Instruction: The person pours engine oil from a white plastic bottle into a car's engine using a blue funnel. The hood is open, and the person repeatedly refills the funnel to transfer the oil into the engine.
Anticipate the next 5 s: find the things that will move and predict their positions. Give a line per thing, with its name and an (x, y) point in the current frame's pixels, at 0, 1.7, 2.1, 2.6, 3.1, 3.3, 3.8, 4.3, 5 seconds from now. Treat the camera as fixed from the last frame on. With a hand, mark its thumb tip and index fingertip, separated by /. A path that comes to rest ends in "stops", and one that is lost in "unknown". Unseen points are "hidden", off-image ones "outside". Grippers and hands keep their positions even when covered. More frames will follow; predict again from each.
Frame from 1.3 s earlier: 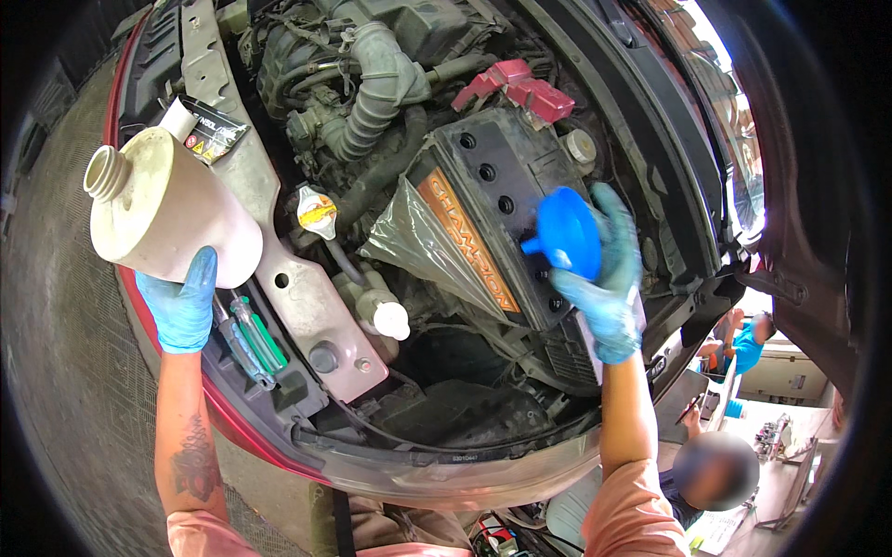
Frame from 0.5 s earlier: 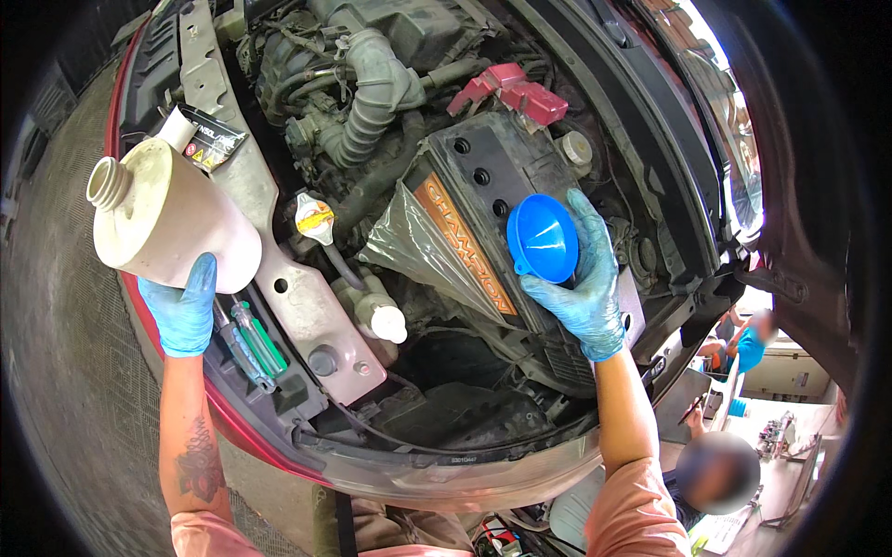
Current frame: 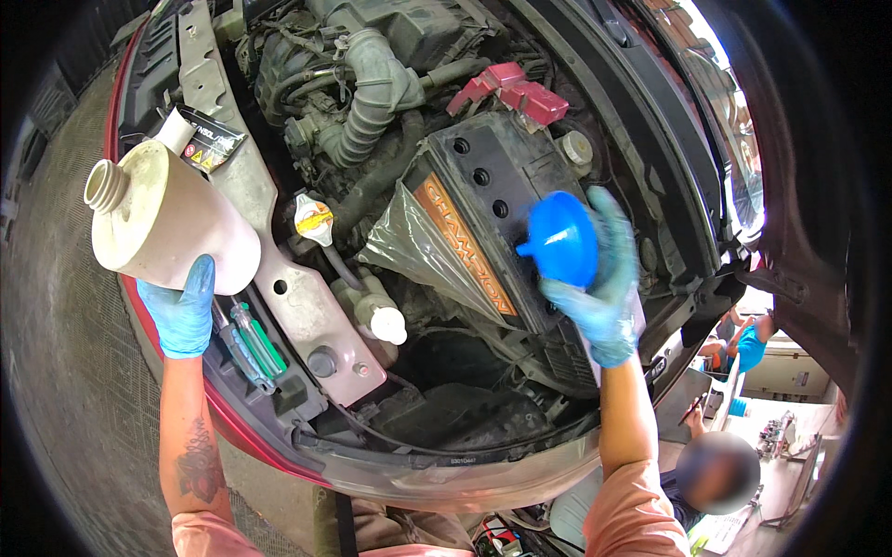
white plastic bottle: (176, 221) (172, 224) (356, 216) (360, 207) (363, 197) (363, 195) (358, 192) (366, 191) (271, 159)
blue funnel: (562, 241) (520, 211) (514, 203) (517, 200) (518, 201) (516, 200) (518, 201) (517, 201) (548, 196)
left hand: (203, 256)/(163, 227) (189, 248)/(140, 207) (331, 285)/(333, 189) (350, 261)/(347, 187) (357, 245)/(353, 175) (357, 245)/(354, 177) (352, 242)/(350, 171) (352, 241)/(355, 168) (281, 230)/(254, 124)
right hand: (540, 289)/(596, 196) (493, 264)/(553, 171) (481, 256)/(545, 157) (479, 254)/(549, 152) (480, 256)/(549, 153) (480, 256)/(549, 154) (479, 256)/(553, 151) (479, 255)/(552, 154) (543, 229)/(569, 165)

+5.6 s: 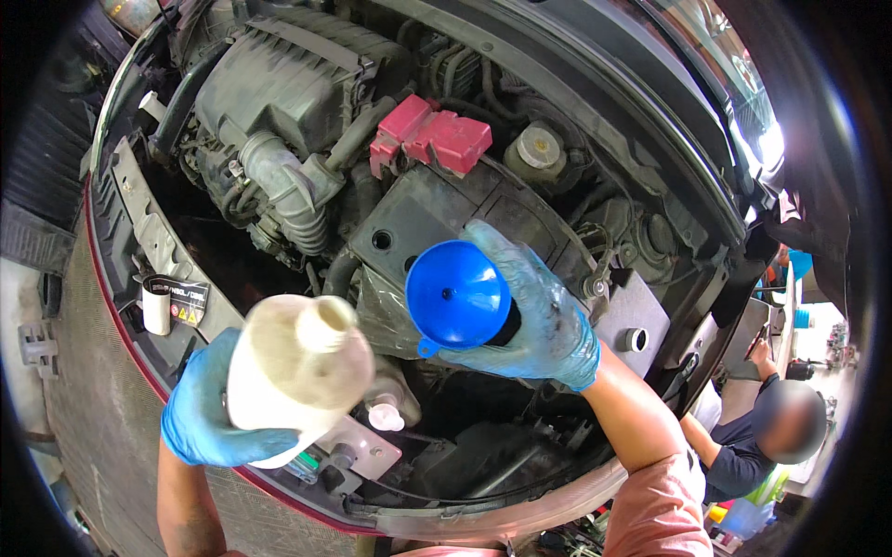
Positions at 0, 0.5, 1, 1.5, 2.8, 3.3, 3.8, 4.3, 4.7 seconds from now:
white plastic bottle: (295, 373) (308, 372) (309, 361) (274, 339) (322, 373) (308, 379) (323, 359) (258, 354) (286, 371)
blue funnel: (456, 294) (451, 295) (453, 292) (483, 266) (453, 295) (452, 296) (459, 286) (506, 247) (469, 283)
left hand: (295, 441)/(271, 340) (316, 424)/(296, 347) (313, 415)/(295, 330) (287, 416)/(250, 304) (323, 442)/(316, 346) (315, 428)/(305, 344) (324, 422)/(315, 321) (277, 435)/(224, 303) (286, 442)/(253, 316)
right hand: (447, 353)/(473, 234) (436, 354)/(469, 231) (435, 356)/(474, 222) (468, 330)/(501, 202) (440, 352)/(473, 234) (438, 358)/(471, 230) (442, 349)/(484, 216) (495, 308)/(536, 177) (459, 340)/(499, 208)

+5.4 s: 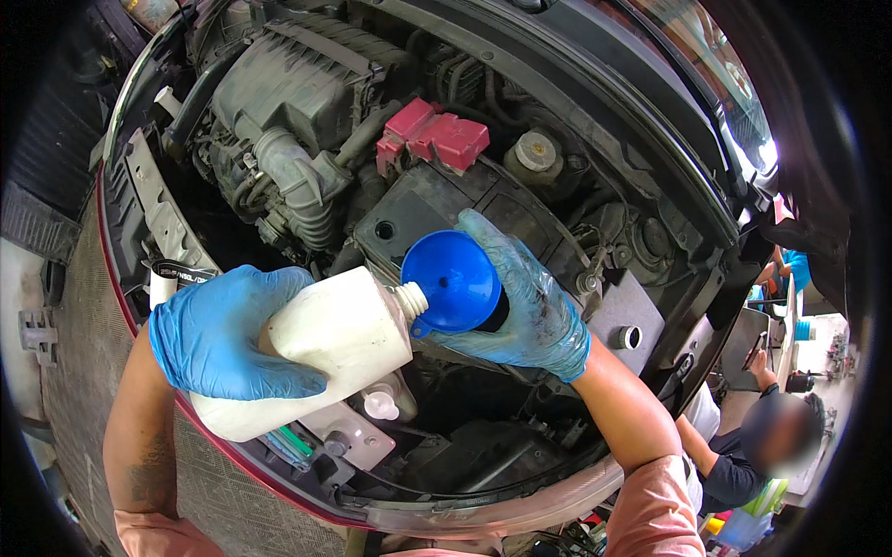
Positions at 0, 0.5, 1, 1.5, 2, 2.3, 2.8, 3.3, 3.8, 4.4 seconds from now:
white plastic bottle: (309, 348) (323, 335) (238, 305) (187, 328) (317, 355) (318, 352) (313, 354) (310, 349) (333, 316) (178, 303)
blue funnel: (450, 281) (455, 275) (493, 246) (497, 246) (453, 280) (450, 281) (448, 282) (447, 283) (465, 264) (493, 241)
left hand: (325, 393)/(311, 323) (328, 386)/(322, 293) (248, 376)/(208, 271) (204, 386)/(152, 285) (307, 418)/(304, 326) (313, 405)/(310, 319) (306, 404)/(302, 319) (311, 405)/(308, 316) (321, 380)/(311, 281) (176, 350)/(146, 301)
right hand: (436, 340)/(467, 223) (441, 337)/(475, 213) (489, 297)/(521, 181) (498, 296)/(532, 181) (442, 332)/(477, 222) (440, 344)/(465, 224) (436, 343)/(462, 222) (438, 342)/(460, 224) (455, 325)/(491, 204) (497, 284)/(524, 178)

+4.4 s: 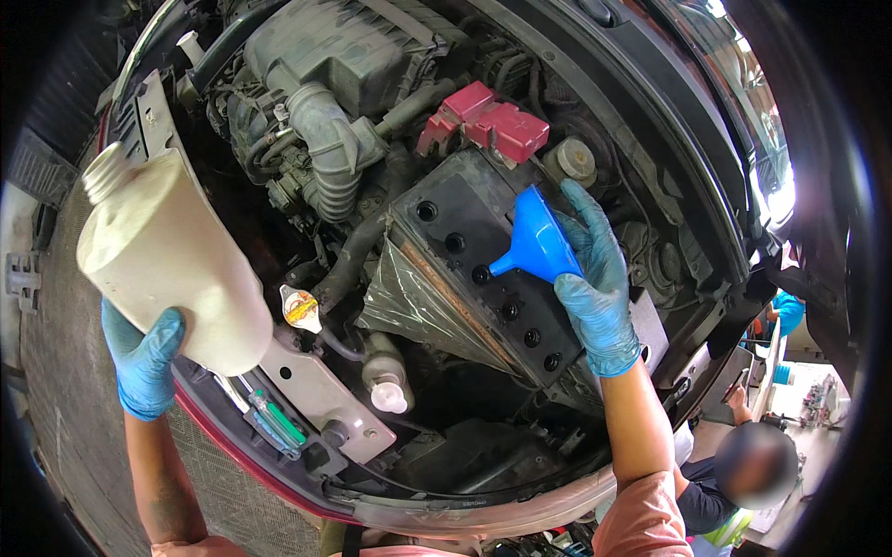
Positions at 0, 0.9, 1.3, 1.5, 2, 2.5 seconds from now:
white plastic bottle: (174, 260) (291, 337) (304, 324) (300, 320) (294, 308) (326, 292)
blue funnel: (537, 241) (463, 239) (459, 238) (459, 239) (458, 239) (479, 228)
left hand: (168, 314)/(138, 254) (280, 400)/(282, 293) (314, 369)/(321, 282) (315, 357)/(320, 281) (312, 347)/(320, 264) (317, 350)/(333, 228)
right hand: (543, 285)/(569, 184) (445, 287)/(500, 166) (438, 294)/(495, 168) (439, 293)/(491, 171) (435, 294)/(494, 169) (452, 284)/(508, 164)

